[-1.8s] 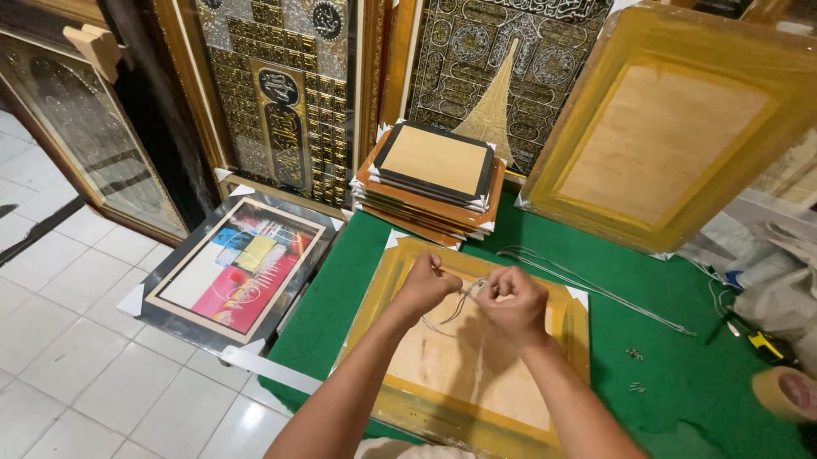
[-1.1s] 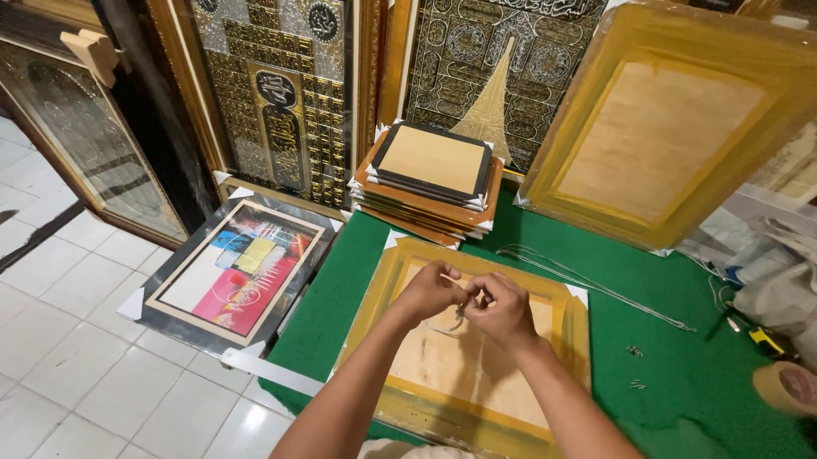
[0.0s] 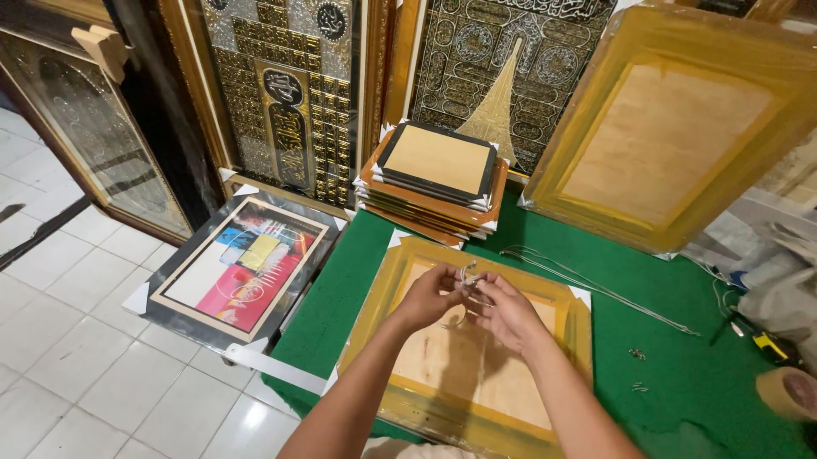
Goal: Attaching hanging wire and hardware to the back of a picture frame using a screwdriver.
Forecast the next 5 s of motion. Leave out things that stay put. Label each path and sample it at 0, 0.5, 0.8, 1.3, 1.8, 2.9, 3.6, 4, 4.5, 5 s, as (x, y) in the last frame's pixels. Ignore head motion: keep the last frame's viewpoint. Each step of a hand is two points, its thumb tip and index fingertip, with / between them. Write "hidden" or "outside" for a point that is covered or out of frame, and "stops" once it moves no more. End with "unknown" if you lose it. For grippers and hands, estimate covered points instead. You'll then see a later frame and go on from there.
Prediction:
grey hanging cord: (465, 288) (459, 292) (441, 273) (431, 303) (455, 329) (424, 331) (410, 326) stops
left hand: (466, 297)/(463, 279) (468, 280)/(468, 284) (436, 265)/(436, 274) (436, 291)/(435, 299) (515, 337)/(512, 338) (469, 351)/(476, 341) (461, 333)/(455, 337) (444, 334)/(444, 316) (453, 340)/(457, 327) (484, 332)/(487, 327)
right hand: (476, 283)/(475, 277) (476, 281)/(475, 278) (509, 264)/(508, 270) (548, 287)/(546, 282) (621, 342)/(616, 340) (488, 340)/(487, 339) (488, 345)/(489, 337) (515, 339)/(510, 338) (490, 355)/(487, 350) (487, 330)/(483, 326)

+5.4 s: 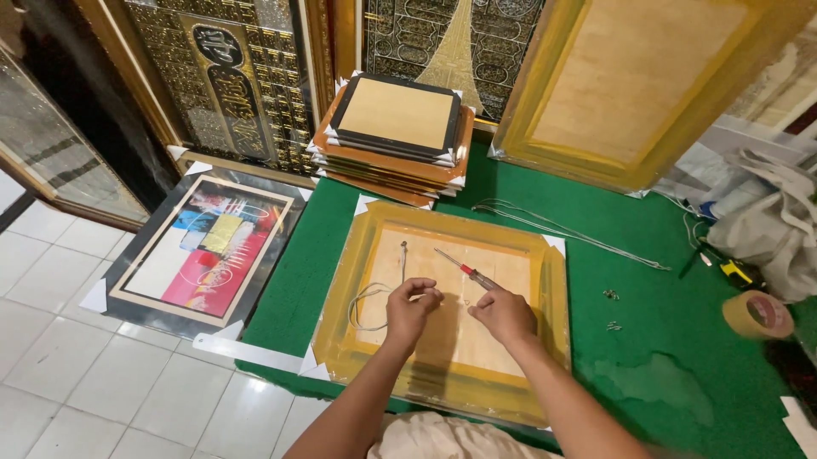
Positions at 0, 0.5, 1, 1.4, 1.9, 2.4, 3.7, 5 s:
small metal hanger clip: (438, 297) (436, 291) (441, 271) (439, 270) (442, 269) (435, 273) (423, 278) (426, 272)
left hand: (438, 294)/(433, 284) (438, 293)/(430, 279) (437, 275)/(431, 259) (437, 273)/(428, 258) (443, 273)/(433, 257) (434, 271)/(424, 262) (422, 283)/(402, 257) (420, 275)/(399, 252)
right hand: (470, 312)/(476, 308) (461, 308)/(467, 307) (446, 271)/(444, 260) (442, 272)/(447, 260) (443, 274)/(452, 263) (447, 275)/(450, 267) (445, 269)/(446, 261) (437, 277)/(433, 253)

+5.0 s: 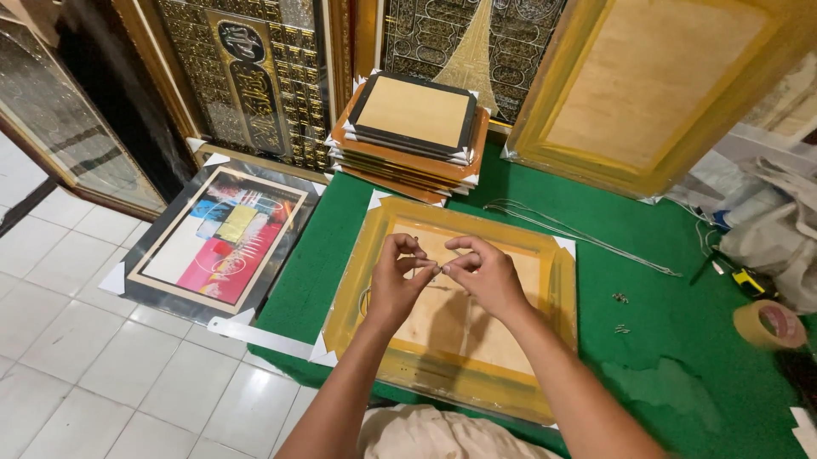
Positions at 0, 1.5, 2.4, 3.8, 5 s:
grey hanging cord: (365, 301) (365, 301) (365, 301) (365, 301) (406, 289)
small metal hanger clip: (439, 268) (459, 274) (620, 295) hidden hidden
small metal ring hanger: hidden hidden hidden (501, 272) (469, 260)
left hand: (433, 270)/(414, 247) (455, 272)/(427, 262) (618, 350)/(608, 313) (427, 304)/(410, 264) (452, 274)/(453, 253)
right hand: (450, 273)/(447, 249) (464, 277)/(460, 275) (637, 300)/(634, 300) (500, 273)/(502, 260) (480, 253)/(464, 265)

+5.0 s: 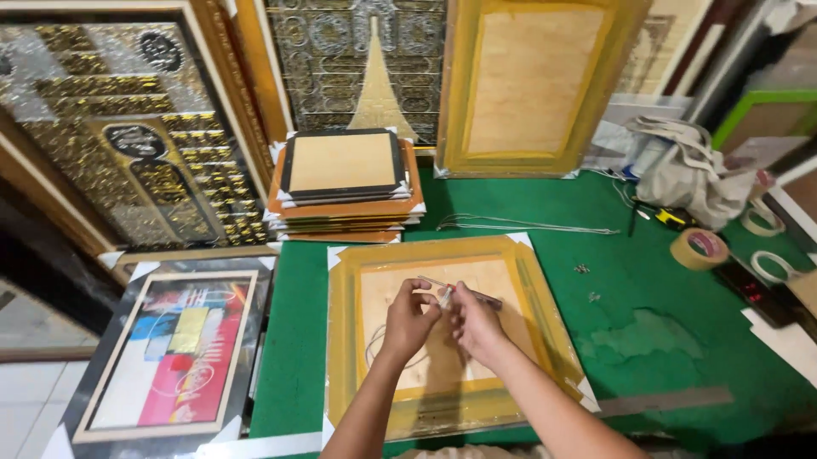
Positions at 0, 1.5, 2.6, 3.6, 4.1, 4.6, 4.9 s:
grey hanging cord: (396, 339) (407, 299) (410, 346) (422, 355) (421, 353) stops
small metal ring hanger: (448, 292) (420, 283) (426, 298) (429, 319) (429, 318) (432, 316) (426, 311)
left hand: (436, 310)/(430, 289) (416, 294)/(399, 272) (424, 309)/(400, 279) (432, 319)/(406, 300) (430, 323)/(402, 304) (428, 316)/(405, 305) (421, 315)/(399, 302)
right hand: (456, 282)/(445, 297) (429, 285)/(424, 281) (430, 299)/(434, 302) (432, 320)/(443, 319) (431, 318)/(441, 314) (433, 315)/(443, 317) (428, 319)/(436, 301)

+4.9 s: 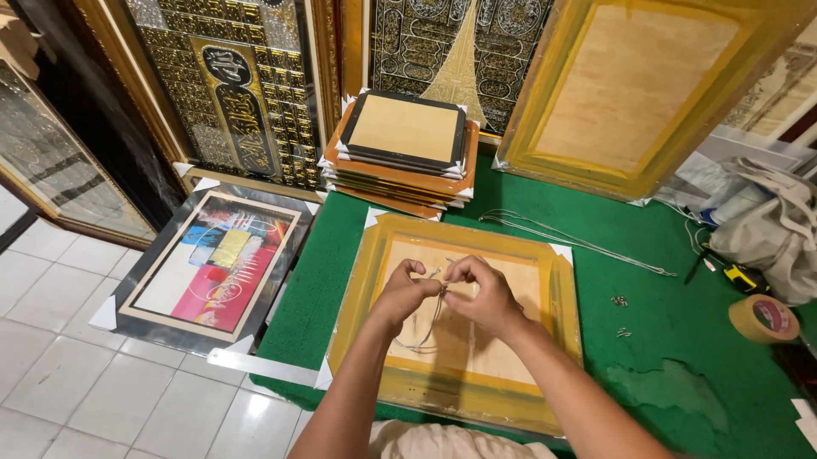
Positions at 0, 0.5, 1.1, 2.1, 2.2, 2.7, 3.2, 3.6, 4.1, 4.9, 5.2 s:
grey hanging cord: (429, 321) (427, 319) (429, 310) (440, 301) (451, 273) (467, 264) (455, 277) (478, 276) (493, 296) (449, 260) (409, 226)
small metal ring hanger: (444, 288) (445, 280) (445, 277) (449, 282) (443, 281) (409, 287) hidden hidden hidden hidden hidden
left hand: (438, 291)/(421, 274) (435, 286)/(420, 268) (435, 282)/(422, 267) (438, 289)/(427, 275) (435, 286)/(424, 272) (405, 289)/(388, 280) (371, 294)/(359, 290) (364, 293)/(366, 297) (375, 291)/(375, 294) (455, 172)/(462, 179) (349, 140)/(359, 143)
right hand: (443, 296)/(457, 282) (447, 279)/(460, 267) (450, 272)/(444, 275) (460, 268)/(455, 271) (478, 254)/(470, 258) (528, 238)/(518, 244) (540, 248)/(532, 251) (581, 241)/(573, 244) (563, 238)/(555, 240) (433, 294)/(435, 283) (457, 313)/(453, 309)

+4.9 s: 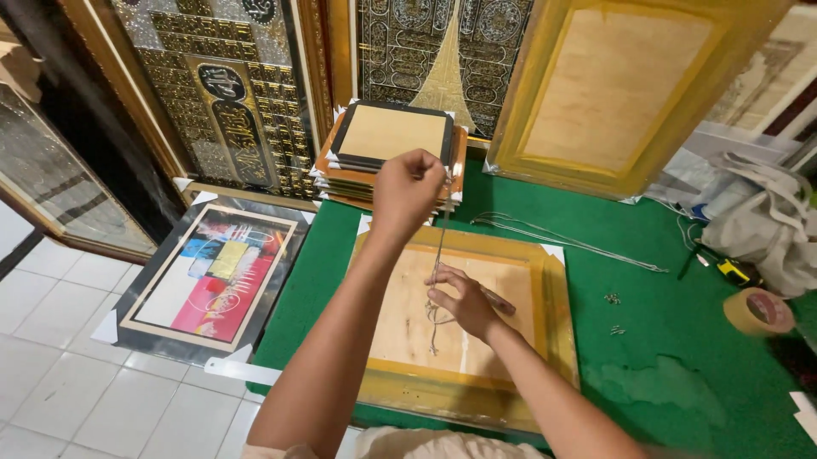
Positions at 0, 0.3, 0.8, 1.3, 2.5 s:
grey hanging cord: (439, 260) (400, 228) (405, 280) (393, 277) (366, 282)
left hand: (439, 173)/(446, 180) (337, 147)/(347, 149) (419, 280)/(438, 246) (392, 291)/(390, 289) (445, 269)/(449, 269)
right hand: (426, 295)/(429, 285) (452, 314)/(448, 309) (458, 299)/(454, 297) (478, 302)/(472, 307) (455, 268)/(450, 275)

